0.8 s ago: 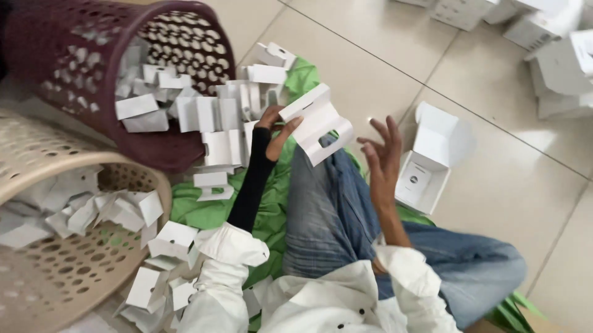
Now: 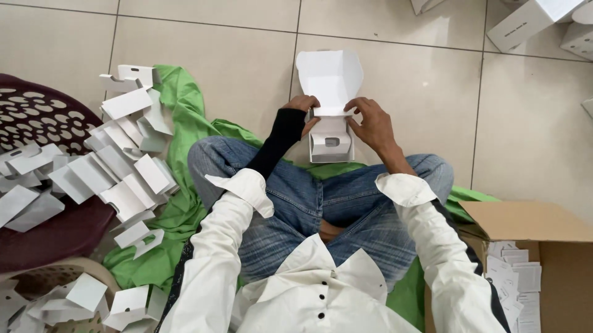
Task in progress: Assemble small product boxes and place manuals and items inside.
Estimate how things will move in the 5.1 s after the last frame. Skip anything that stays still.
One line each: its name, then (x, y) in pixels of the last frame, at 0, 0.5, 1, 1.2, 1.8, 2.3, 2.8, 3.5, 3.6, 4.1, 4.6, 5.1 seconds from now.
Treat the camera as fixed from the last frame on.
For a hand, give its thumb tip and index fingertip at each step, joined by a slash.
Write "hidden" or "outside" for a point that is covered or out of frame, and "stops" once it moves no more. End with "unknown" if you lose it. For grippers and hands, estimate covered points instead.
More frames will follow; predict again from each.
white product box with hinged lid: (331, 134) (331, 134) (331, 134) (331, 134) (331, 134) (331, 134) (331, 134) (331, 134) (331, 134) (331, 134) (331, 134) (343, 121)
white cardboard insert with oval slot: (331, 132) (331, 131) (345, 138) stops
white cardboard insert with small round notches: hidden hidden hidden hidden (170, 302) (181, 294) (272, 219) (353, 109) (351, 108) (345, 103) (345, 110) (342, 111)
left hand: (318, 118)/(314, 105) (316, 117)/(317, 113) (189, 193)/(178, 179) (120, 260)/(106, 253) (171, 304)/(151, 310) (187, 297)/(186, 296) (264, 215)/(272, 197) (335, 127)/(329, 89) (335, 126)/(329, 89) (326, 121)/(320, 87) (330, 126)/(326, 87) (324, 138)/(325, 86)
right hand: (349, 119)/(348, 108) (347, 119)/(340, 112) (225, 144)/(213, 140) (151, 203)/(133, 200) (188, 304)/(177, 304) (199, 304)/(187, 310) (295, 231)/(268, 187) (372, 128)/(369, 84) (370, 126)/(367, 83) (366, 116)/(367, 75) (358, 124)/(364, 86) (354, 133)/(352, 85)

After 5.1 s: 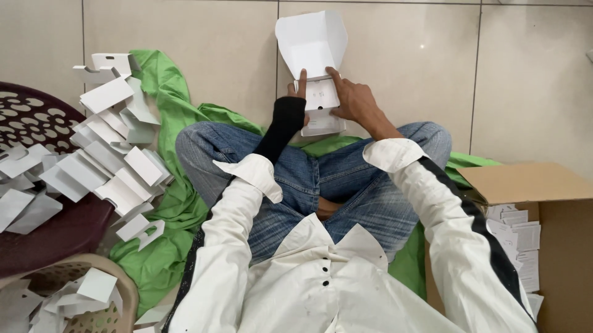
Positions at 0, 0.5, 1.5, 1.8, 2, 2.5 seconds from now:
white product box with hinged lid: (322, 105) (321, 105) (335, 102) (331, 109) (331, 110) (333, 96)
left hand: (306, 124)/(301, 70) (316, 95)/(286, 48) (309, 70)/(315, 66) (305, 74)/(309, 68) (315, 77)/(313, 63) (325, 84)/(308, 67)
right hand: (334, 117)/(328, 67) (327, 90)/(349, 50) (366, 64)/(350, 68) (349, 73)/(349, 65) (350, 76)/(351, 64) (349, 82)/(360, 67)

